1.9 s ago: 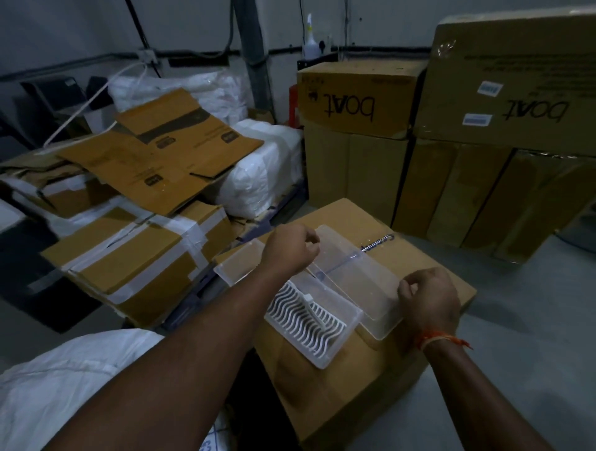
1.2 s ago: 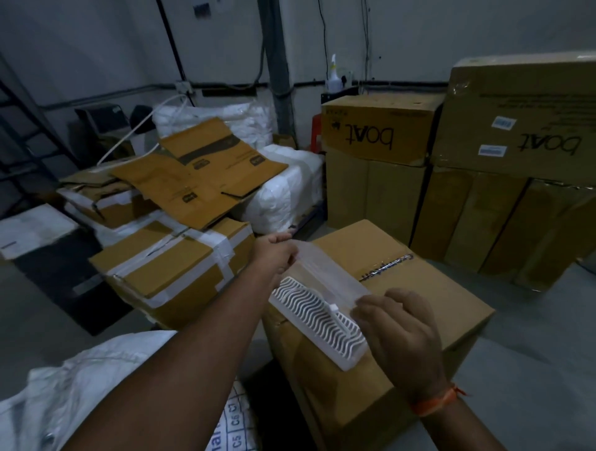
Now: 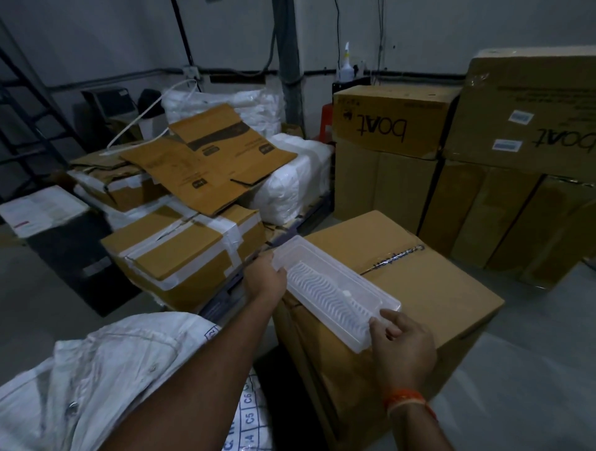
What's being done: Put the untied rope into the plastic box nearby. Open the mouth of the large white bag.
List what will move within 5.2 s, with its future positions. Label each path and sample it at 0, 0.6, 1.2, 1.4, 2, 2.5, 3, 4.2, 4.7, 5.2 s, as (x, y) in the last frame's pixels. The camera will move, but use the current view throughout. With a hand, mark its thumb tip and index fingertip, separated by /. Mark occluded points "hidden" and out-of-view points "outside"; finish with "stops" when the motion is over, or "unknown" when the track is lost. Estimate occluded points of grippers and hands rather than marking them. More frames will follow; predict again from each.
translucent plastic lid: (333, 290) (334, 288) (334, 290) (331, 291) (143, 360) stops
clear plastic box with white slotted insert: (328, 300) (331, 298) (330, 298) (327, 298) (159, 359) stops
large white woven bag with blue print: (112, 381) (112, 381) (112, 381) (112, 381) (112, 381) (112, 381) outside outside outside outside
left hand: (282, 266)/(270, 253) (285, 250)/(293, 243) (280, 267)/(280, 255) (280, 268)/(281, 255) (258, 295)/(260, 283) outside outside outside outside outside
right hand: (375, 317)/(382, 308) (387, 298)/(384, 292) (362, 326)/(365, 320) (358, 329)/(361, 321) (354, 341)/(364, 327) outside outside outside outside outside

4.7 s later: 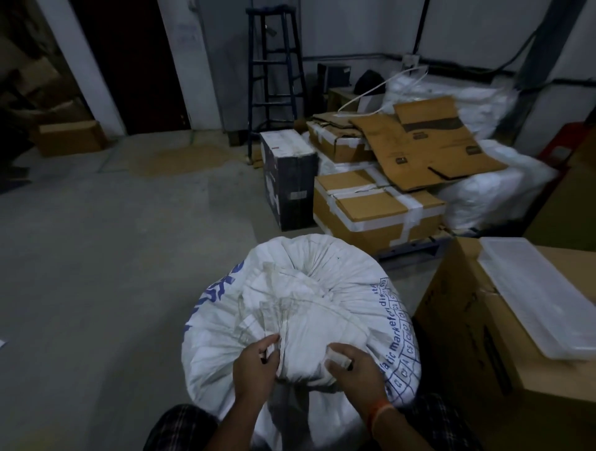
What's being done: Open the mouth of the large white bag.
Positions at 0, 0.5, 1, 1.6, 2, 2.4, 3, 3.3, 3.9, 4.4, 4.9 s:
large white woven bag with blue print: (300, 330) (296, 323) (283, 312) (285, 310) (299, 297) (323, 286) (326, 284) (314, 297) (300, 307) (300, 322) (306, 344)
left hand: (277, 350)/(279, 337) (280, 353)/(283, 334) (281, 339)/(283, 318) (265, 275)/(265, 269) (259, 249)/(268, 244) (296, 226)/(307, 216) (304, 228)/(305, 227) (279, 276)/(281, 270) (310, 294)/(313, 280) (293, 368)/(299, 359) (246, 343)/(239, 332)
right hand: (325, 369)/(328, 355) (309, 267)/(304, 264) (290, 267)/(283, 263) (291, 260)/(285, 257) (320, 236)/(314, 229) (354, 240)/(352, 228) (354, 240)/(351, 236) (345, 275)/(344, 268) (314, 265)/(317, 257) (316, 371)/(322, 375) (325, 379)/(326, 380)

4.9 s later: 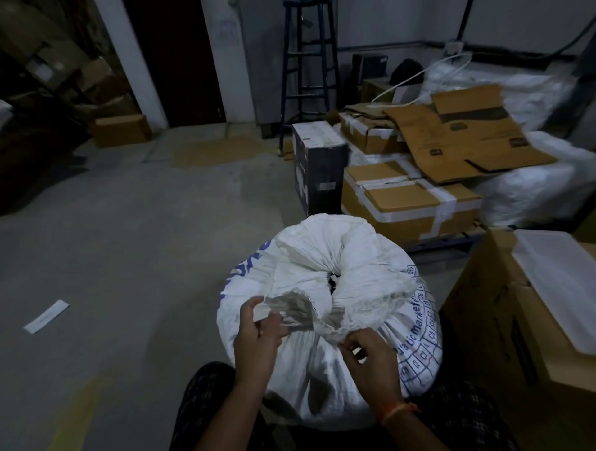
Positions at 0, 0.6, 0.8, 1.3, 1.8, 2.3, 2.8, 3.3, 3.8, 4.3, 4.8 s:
large white woven bag with blue print: (329, 312) (329, 312) (328, 315) (326, 314) (324, 316) (324, 313) (331, 293) (335, 290) (335, 294) (330, 309) (326, 315)
left hand: (275, 309)/(268, 299) (306, 314)/(304, 307) (306, 317)/(304, 308) (298, 333)/(297, 319) (265, 346)/(267, 331) (269, 294)/(262, 291) (293, 269)/(295, 266) (282, 244)/(289, 235) (278, 245)/(280, 226) (301, 354)/(316, 308) (322, 366)/(322, 309)
right hand: (345, 350)/(346, 350) (351, 351)/(362, 355) (385, 319)/(393, 329) (365, 373)/(370, 362) (373, 383)/(374, 367) (383, 302)/(380, 295) (359, 254)/(359, 247) (388, 254)/(383, 243) (407, 273)/(414, 263) (389, 358)/(363, 312) (366, 359)/(338, 323)

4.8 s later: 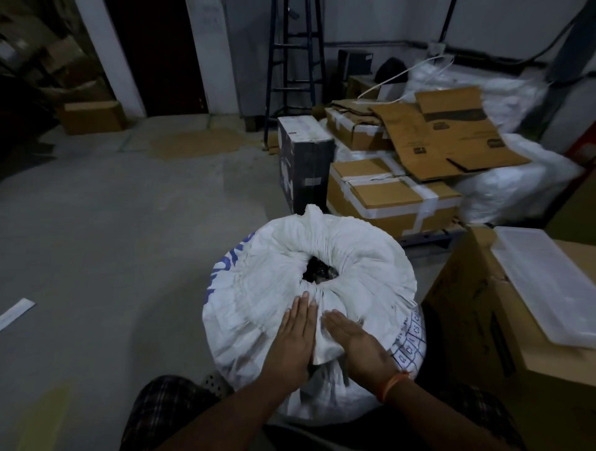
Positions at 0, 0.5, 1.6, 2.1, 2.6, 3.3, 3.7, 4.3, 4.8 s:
large white woven bag with blue print: (314, 312) (314, 322) (318, 298) (329, 296) (325, 291) (328, 273) (324, 282) (312, 301) (314, 311)
left hand: (309, 362)/(309, 305) (236, 433)/(257, 406) (274, 272)/(268, 259) (249, 233)/(256, 229) (260, 240)/(256, 231) (282, 212)/(288, 208) (280, 229)/(284, 219) (268, 351)/(291, 310) (225, 362)/(262, 334)
right hand: (353, 354)/(326, 319) (329, 441)/(310, 392) (362, 287)/(363, 274) (436, 306)/(437, 293) (380, 249)/(379, 243) (370, 213)/(365, 208) (374, 227)/(372, 213) (346, 368)/(327, 311) (337, 381)/(320, 328)

